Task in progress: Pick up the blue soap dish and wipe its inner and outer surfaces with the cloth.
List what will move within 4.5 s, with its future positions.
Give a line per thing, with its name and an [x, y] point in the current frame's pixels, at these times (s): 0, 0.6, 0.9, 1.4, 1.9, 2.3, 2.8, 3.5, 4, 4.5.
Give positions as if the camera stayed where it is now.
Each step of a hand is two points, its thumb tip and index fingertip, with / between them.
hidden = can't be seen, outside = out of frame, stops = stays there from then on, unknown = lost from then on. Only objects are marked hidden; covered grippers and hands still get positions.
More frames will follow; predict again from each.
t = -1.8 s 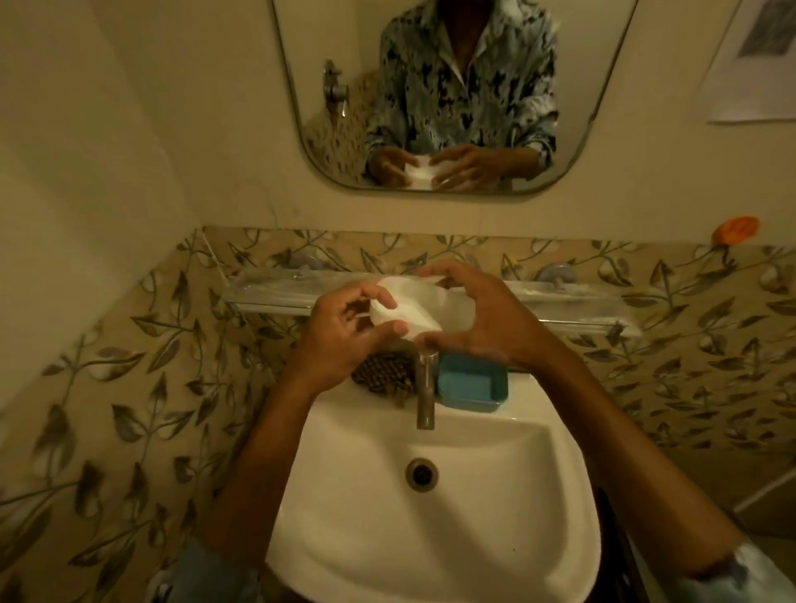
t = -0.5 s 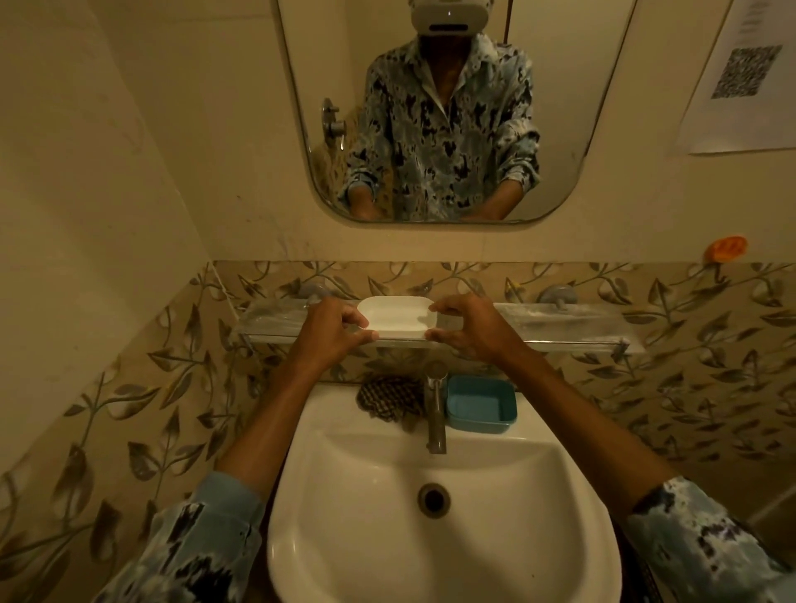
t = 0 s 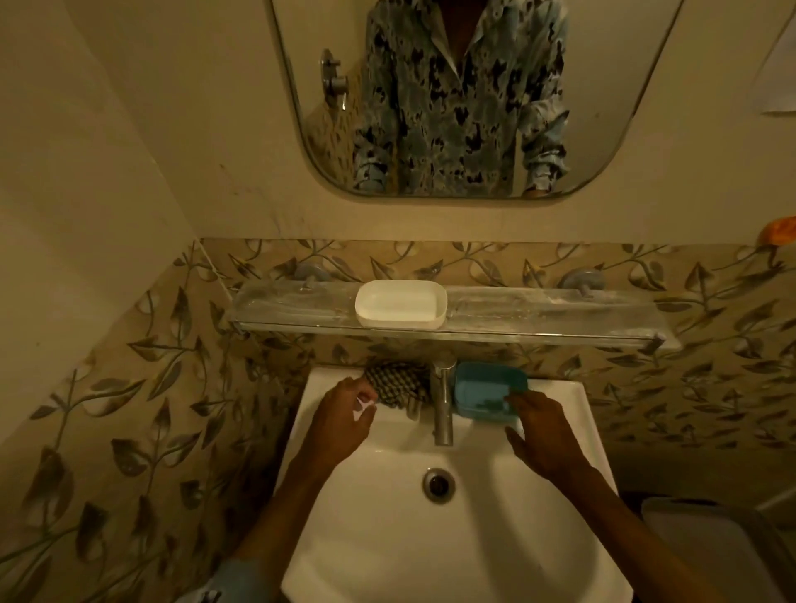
blue soap dish: [489, 390] [503, 410] [517, 436] [500, 474] [519, 494] [536, 502] [521, 416] [549, 418] [561, 444] [514, 412]
checkered cloth: [398, 384] [411, 395] [403, 412] [432, 414] [522, 460] [528, 450] [544, 454] [540, 443] [443, 392] [449, 415]
left hand: [373, 407]/[376, 398] [398, 408]/[402, 374] [387, 424]/[391, 404] [428, 407]/[428, 392] [520, 504]/[530, 452] [516, 460]/[523, 405] [538, 513]/[562, 445] [539, 506]/[556, 435] [426, 370]/[428, 358] [455, 392]/[456, 379]
right hand: [506, 432]/[506, 399] [510, 429]/[513, 427] [529, 451]/[525, 446] [509, 510]/[506, 474] [523, 512]/[510, 477] [516, 507]/[502, 470] [542, 478]/[530, 438] [541, 480]/[529, 445] [576, 498]/[573, 468] [554, 435]/[533, 397]

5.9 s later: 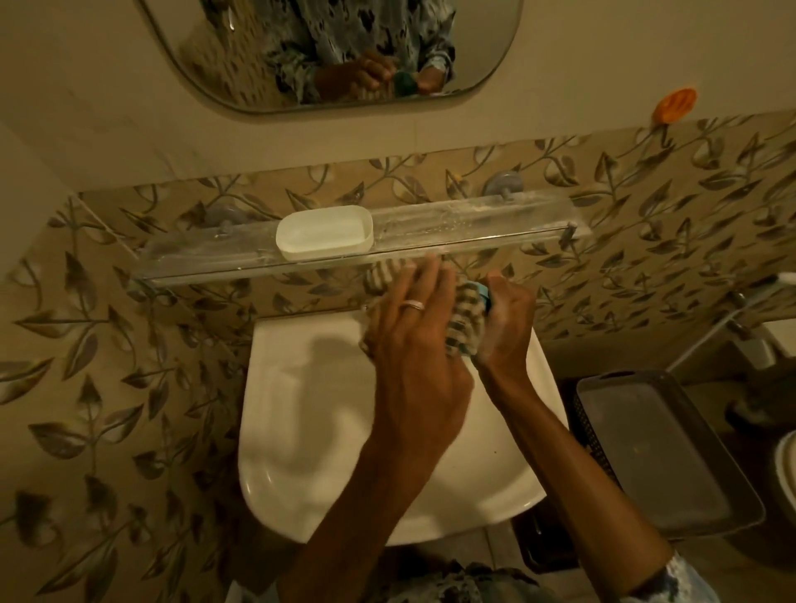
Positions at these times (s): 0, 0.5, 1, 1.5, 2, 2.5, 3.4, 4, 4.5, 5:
blue soap dish: [475, 296] [460, 331] [468, 339] [483, 328] [499, 316] [444, 330] hidden hidden [505, 346] [481, 350]
checkered cloth: [442, 308] [435, 316] [443, 312] [476, 338] [367, 358] [371, 366] [457, 328] [436, 325] [470, 311] [410, 319]
left hand: [449, 327]/[445, 260] [411, 333]/[406, 263] [421, 324]/[420, 260] [499, 358]/[496, 286] [342, 336]/[363, 325] [353, 336]/[358, 325] [560, 387]/[545, 310] [553, 381]/[514, 298] [462, 332]/[458, 275] [418, 308]/[423, 294]
right hand: [495, 274]/[470, 301] [485, 285]/[464, 313] [492, 296]/[476, 317] [480, 342]/[463, 333] [584, 289]/[532, 281] [512, 314]/[500, 304] unknown

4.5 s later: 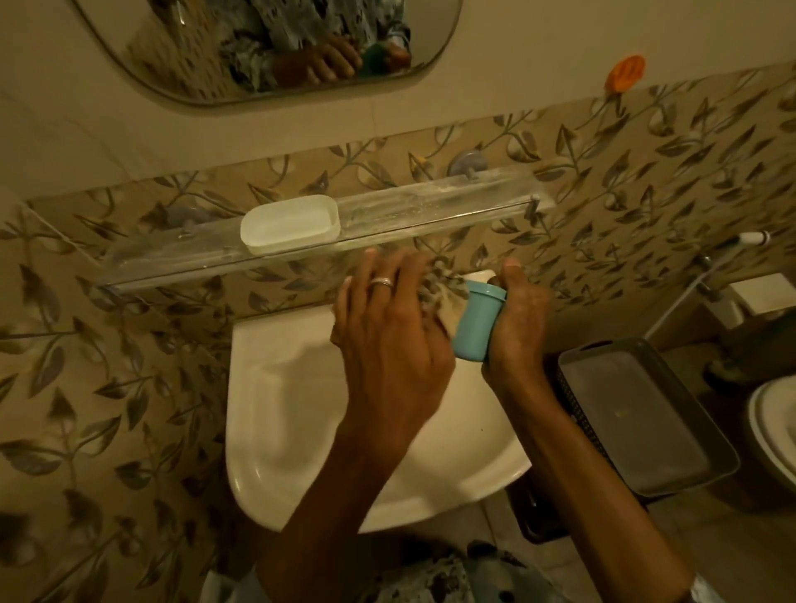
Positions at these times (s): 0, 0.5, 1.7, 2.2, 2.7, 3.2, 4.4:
blue soap dish: [474, 321] [451, 327] [434, 312] [435, 323] [408, 338] [383, 351] [455, 341]
checkered cloth: [435, 288] [379, 303] [374, 334] [338, 294] [460, 323] [462, 332] [353, 366]
left hand: [428, 309]/[421, 254] [386, 290]/[390, 277] [372, 313]/[377, 295] [360, 293]/[325, 282] [472, 334]/[469, 286] [500, 363]/[501, 308] [335, 338]/[372, 325]
right hand: [507, 252]/[486, 289] [510, 265]/[487, 309] [483, 284]/[451, 291] [478, 272]/[454, 307] [469, 311]/[455, 325] [461, 382]/[458, 374] [502, 331]/[465, 323]

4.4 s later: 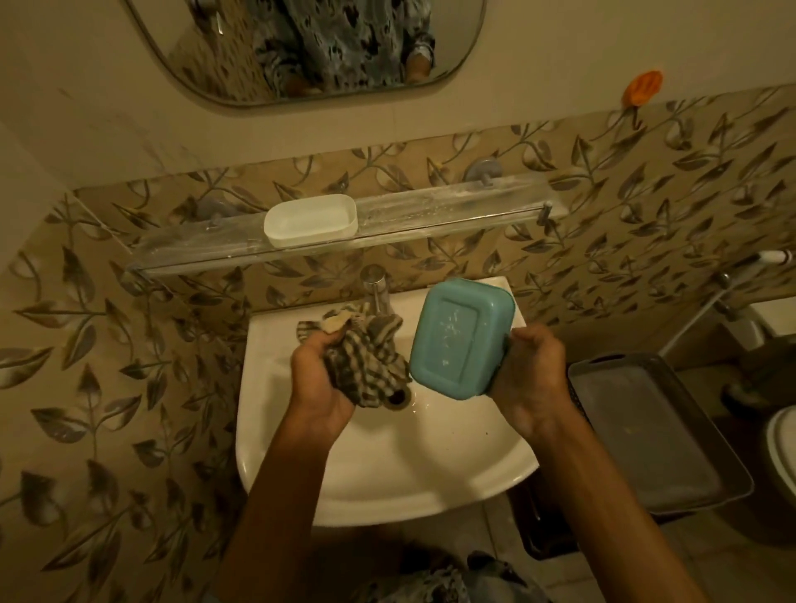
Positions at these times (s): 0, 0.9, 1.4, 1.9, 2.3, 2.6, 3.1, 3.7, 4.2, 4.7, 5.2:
blue soap dish: [461, 338] [456, 339] [479, 376] [471, 334] [465, 338] [469, 345] [475, 327] [478, 332] [460, 372] [478, 327] [470, 354]
checkered cloth: [362, 356] [360, 280] [475, 309] [441, 318] [398, 316] [434, 300] [476, 376] [465, 357] [451, 302] [458, 376] [455, 284]
left hand: [346, 328]/[382, 317] [390, 271]/[365, 255] [492, 330]/[495, 279] [422, 330]/[434, 270] [408, 302]/[409, 264] [419, 307]/[433, 255] [474, 398]/[506, 352] [451, 370]/[473, 321] [437, 306]/[449, 261] [447, 383]/[461, 332] [438, 292]/[441, 243]
right hand: [508, 329]/[472, 321] [489, 317]/[463, 307] [496, 333]/[468, 318] [492, 312]/[466, 289] [490, 309]/[470, 289] [501, 314]/[451, 315] [513, 313]/[462, 315] [512, 305]/[459, 305] [485, 330]/[443, 330] [513, 302]/[463, 297] [490, 316]/[452, 306]

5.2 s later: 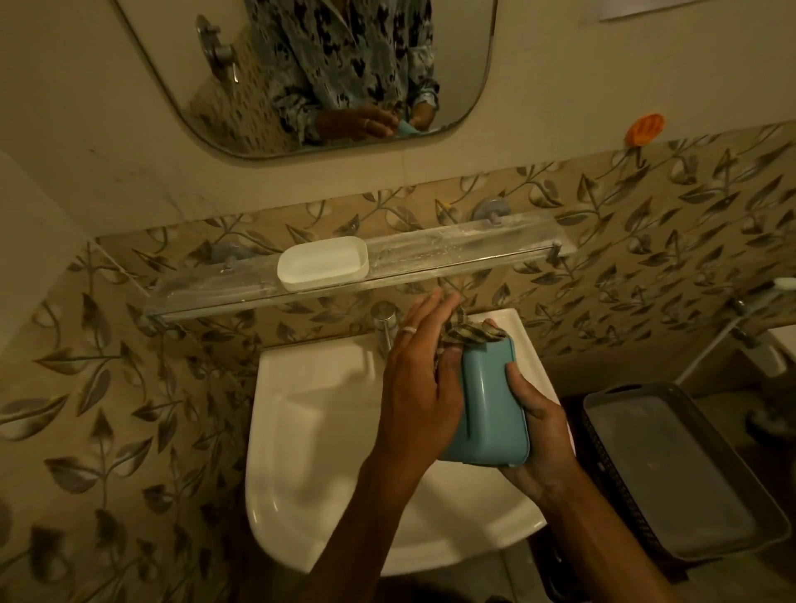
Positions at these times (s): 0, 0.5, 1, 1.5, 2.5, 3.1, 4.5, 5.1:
blue soap dish: [486, 402] [462, 350] [476, 400] [470, 375] [458, 329] [434, 340] [452, 350] [455, 373]
checkered cloth: [469, 332] [472, 411] [438, 334] [471, 387] [384, 287] [369, 352] [306, 327] [467, 369]
left hand: [452, 340]/[454, 290] [490, 428]/[518, 371] [437, 349]/[433, 306] [483, 393]/[494, 328] [377, 283]/[386, 238] [412, 342]/[381, 307] [304, 330]/[309, 300] [464, 396]/[468, 367]
right hand: [505, 365]/[466, 350] [503, 367]/[457, 365] [509, 371]/[467, 363] [500, 361]/[466, 356] [505, 309]/[453, 290] [421, 337]/[463, 285] [491, 342]/[452, 336] [483, 347]/[432, 348]

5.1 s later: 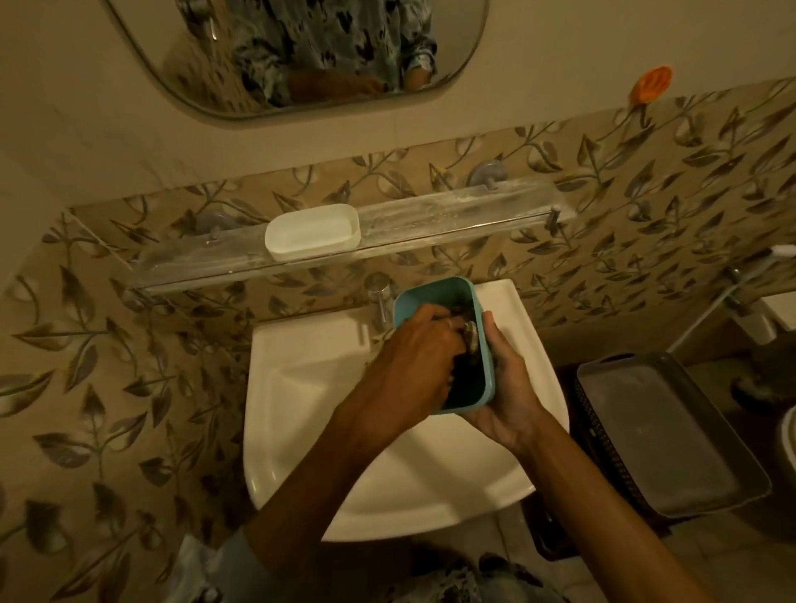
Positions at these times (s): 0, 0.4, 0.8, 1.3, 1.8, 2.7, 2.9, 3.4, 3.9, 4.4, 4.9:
blue soap dish: [450, 342] [455, 339] [450, 321] [449, 339] [450, 334] [457, 321] [458, 342] [470, 333] [446, 345] [451, 335] [446, 323]
checkered cloth: [463, 338] [460, 350] [455, 334] [429, 396] [443, 344] [467, 358] [459, 349] [437, 328] [427, 466] [451, 381] [427, 408]
left hand: [460, 365]/[464, 336] [457, 363]/[464, 332] [454, 366]/[455, 328] [457, 367]/[466, 366] [450, 303]/[447, 281] [485, 350]/[498, 335] [450, 312]/[443, 288] [423, 325]/[424, 303] [463, 395]/[466, 383] [450, 402]/[450, 362] [453, 390]/[464, 344]
right hand: [479, 315]/[427, 318] [474, 309]/[432, 314] [483, 303]/[444, 303] [477, 307]/[440, 311] [473, 307]/[439, 308] [494, 294]/[453, 296] [475, 313]/[439, 312] [507, 303]/[469, 299] [475, 318]/[449, 302] [481, 309]/[455, 295] [470, 294]/[442, 285]

